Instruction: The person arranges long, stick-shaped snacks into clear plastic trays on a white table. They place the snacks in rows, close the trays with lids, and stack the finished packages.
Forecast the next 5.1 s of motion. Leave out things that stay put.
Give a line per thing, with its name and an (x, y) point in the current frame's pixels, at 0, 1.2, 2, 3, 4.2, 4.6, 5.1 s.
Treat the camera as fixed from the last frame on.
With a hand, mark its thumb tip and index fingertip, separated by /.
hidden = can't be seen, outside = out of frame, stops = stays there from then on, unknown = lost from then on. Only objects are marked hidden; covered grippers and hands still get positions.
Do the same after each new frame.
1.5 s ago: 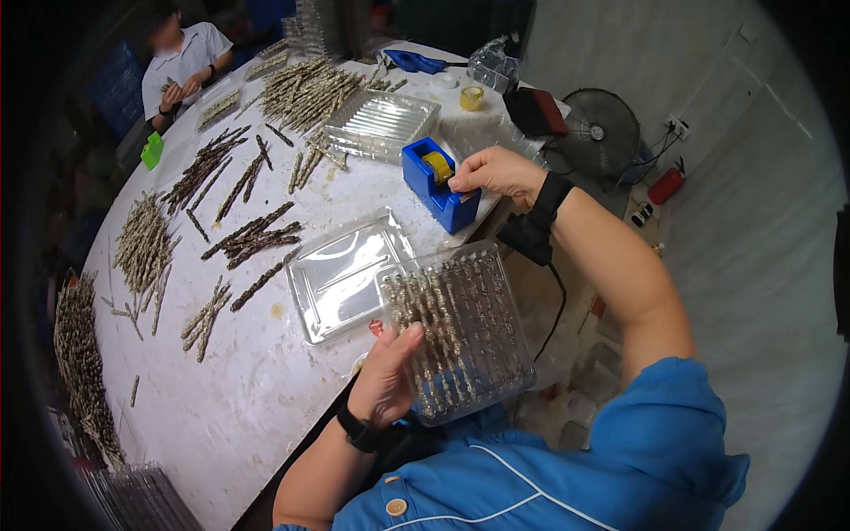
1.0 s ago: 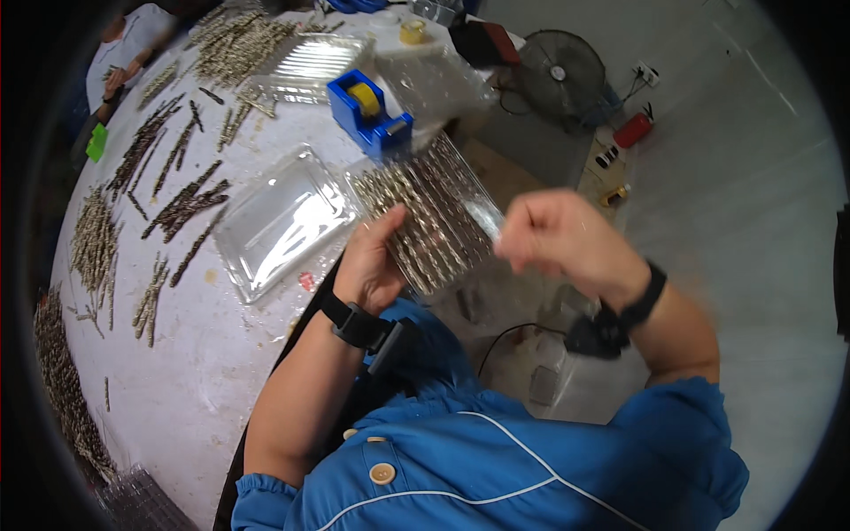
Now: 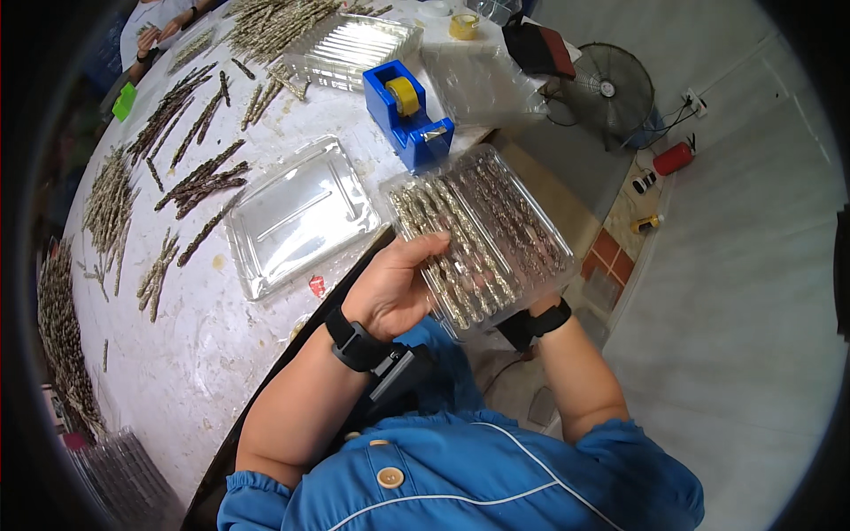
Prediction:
clear lidded tray full of snack sticks: (478, 242) (458, 288) (396, 326) (160, 384) (158, 453) (154, 435) (160, 441)
clear ribbed plastic tray: hidden hidden hidden (95, 421) (95, 421) (95, 421) (81, 406)
left hand: (447, 234)/(470, 225) (421, 304)/(453, 282) (386, 343)/(388, 304) (162, 453)/(175, 384) (183, 483)/(192, 489) (195, 451)/(174, 438) (191, 442)/(174, 431)
right hand: (493, 251)/(491, 220) (450, 267)/(464, 258) (393, 246)/(409, 198) (213, 383)/(209, 355) (249, 394)/(225, 367) unknown

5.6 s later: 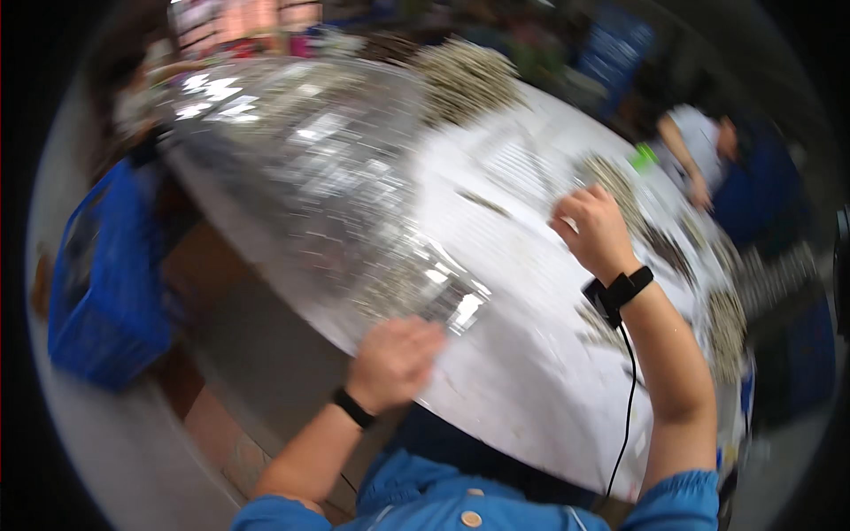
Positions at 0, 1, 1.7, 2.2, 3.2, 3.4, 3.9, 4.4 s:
clear ribbed plastic tray: (521, 166) (556, 411) (558, 407) (557, 411) (545, 399) stops
few light twisted snack sticks: (600, 329) (600, 329) (616, 325) (580, 408) (533, 420) (533, 420) (541, 414) (538, 430)
left hand: (426, 362)/(441, 340) (507, 447)/(522, 422) (503, 445)/(523, 415) (496, 444)/(525, 400) (493, 434)/(489, 424) (494, 434)/(486, 426) (499, 434)/(497, 422) (501, 442)/(501, 414)
right hand: (553, 228)/(559, 224) (634, 357)/(637, 341) (631, 358)/(627, 360) (589, 444)/(602, 438) (567, 438)/(577, 432) (564, 438)/(574, 431) (565, 435)/(577, 420) (567, 440)/(572, 436)

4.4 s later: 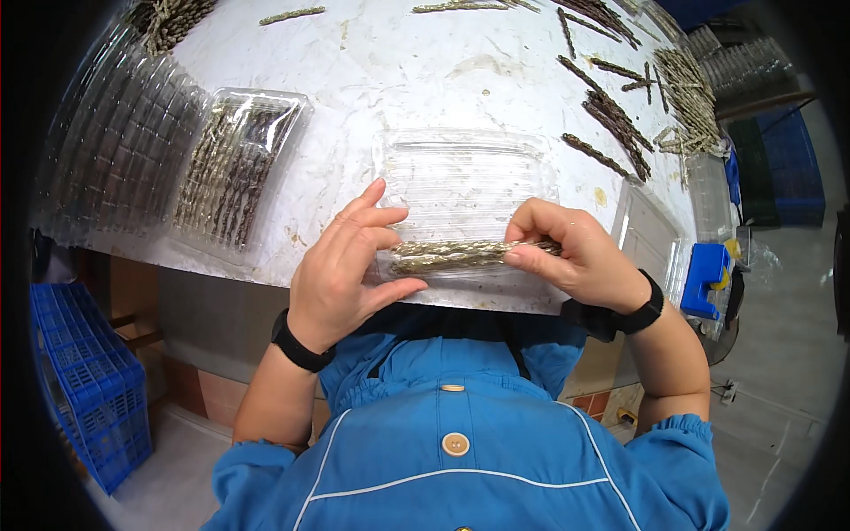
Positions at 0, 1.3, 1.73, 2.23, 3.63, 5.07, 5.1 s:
few light twisted snack sticks: (458, 254) (461, 258) (460, 254) (465, 257) (482, 241) stops
large handful of light twisted snack sticks: hidden hidden hidden hidden outside (455, 77) (455, 77)
left hand: (418, 285)/(393, 249) (407, 279)/(403, 250) (410, 279)/(404, 243) (410, 288)/(400, 259) (415, 281)/(415, 256) (410, 271)/(408, 249) (408, 271)/(406, 248)
right hand: (507, 258)/(515, 248) (515, 243)/(509, 226) (528, 242)/(528, 237) (520, 251)/(520, 242) outside (514, 106)/(496, 54) (512, 105)/(495, 57)

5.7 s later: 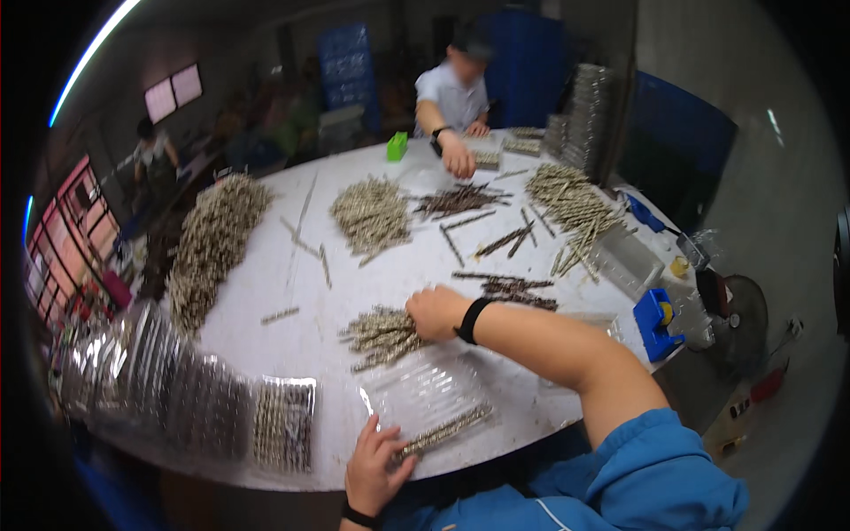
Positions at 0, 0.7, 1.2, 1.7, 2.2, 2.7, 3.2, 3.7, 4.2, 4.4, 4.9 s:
small bunch of light twisted snack sticks: hidden (391, 291) (457, 355) (496, 387) (528, 420) (486, 372) (506, 347) (449, 349) (444, 406) (444, 413) (451, 397)
left hand: (411, 461)/(402, 450) (399, 456)/(390, 445) (441, 441)/(390, 393) (530, 386)/(513, 364) (554, 403)/(547, 399) (469, 384)/(462, 370) (388, 438)/(366, 411) (402, 458)/(386, 426) (412, 458)/(399, 438) stops
right hand: (419, 327)/(416, 314) (424, 301)/(425, 289) (477, 387)/(481, 371) (491, 419)/(493, 392) (507, 416)/(500, 395) (502, 409)/(501, 395) (517, 385)/(523, 375) (467, 380)/(466, 363) (475, 422)/(462, 402) (483, 419)/(463, 402) (486, 414)/(460, 384)

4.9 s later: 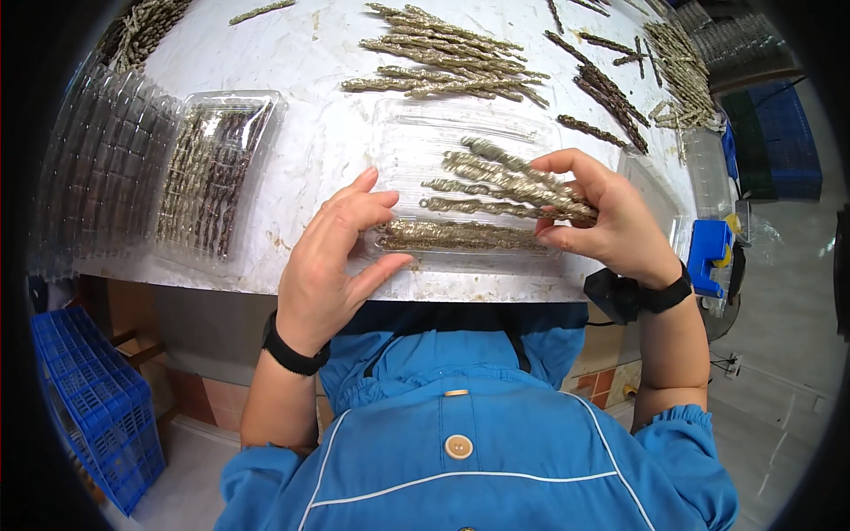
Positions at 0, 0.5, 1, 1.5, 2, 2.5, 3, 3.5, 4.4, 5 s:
small bunch of light twisted snack sticks: (505, 185) (483, 182) (464, 200) (493, 184) (501, 169) (476, 161) (471, 203) (483, 191) (468, 176) (496, 112)
left hand: (405, 257)/(392, 222) (398, 258)/(376, 249) (404, 260)/(388, 224) (392, 257)/(392, 223) (401, 264)/(398, 212) (407, 258)/(398, 212) unknown
right hand: (544, 237)/(529, 172) (516, 221)/(509, 179) (497, 227)/(502, 206) (527, 219)/(533, 192) (533, 204)/(540, 188) (507, 195)/(515, 168) (519, 222)/(523, 192) (512, 216)/(518, 186) (516, 185)/(536, 170) (535, 150)/(539, 148)

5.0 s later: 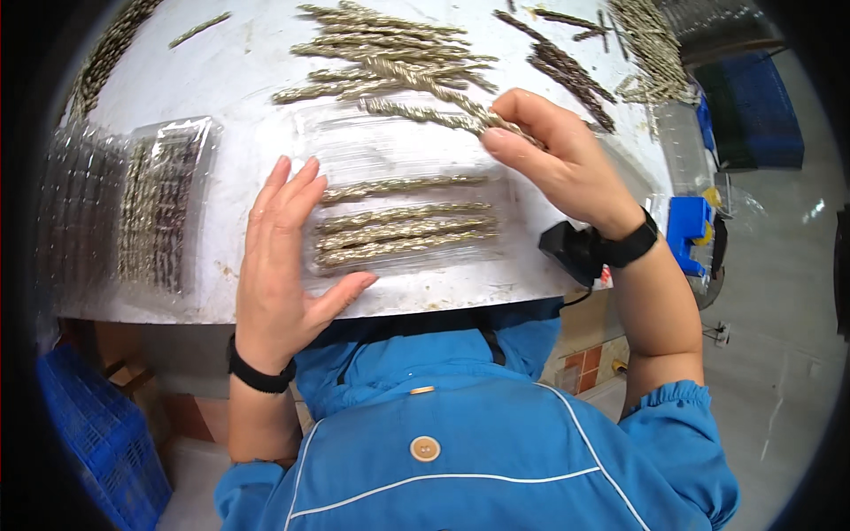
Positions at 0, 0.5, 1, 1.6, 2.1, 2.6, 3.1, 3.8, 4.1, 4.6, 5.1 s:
small bunch of light twisted snack sticks: (436, 106) (391, 183) (408, 178) (407, 181) (416, 174) hidden hidden hidden hidden hidden hidden
bunch of dark twisted snack sticks: (564, 69) (564, 69) (564, 69) (564, 69) (564, 69) (564, 69) (564, 69) (564, 69) (556, 68) (581, 45) (651, 170)
left hand: (367, 270)/(330, 181) (363, 267)/(325, 206) (358, 261)/(333, 208) (362, 262)/(338, 207) (362, 263)/(339, 209) (372, 272)/(355, 191) (371, 275)/(356, 201) (364, 285)/(354, 211) (359, 280)/(348, 208) (356, 270)/(343, 200) (347, 257)/(339, 195)
right hand: (481, 144)/(488, 140) (434, 193)/(457, 174) (454, 192)/(485, 172) (479, 186)/(518, 169) (477, 177)/(489, 164) (545, 77)/(543, 73) (469, 83)/(460, 68) (587, 130)/(590, 55) (564, 115)/(568, 49) (584, 73)/(586, 55) (608, 156)/(623, 143)

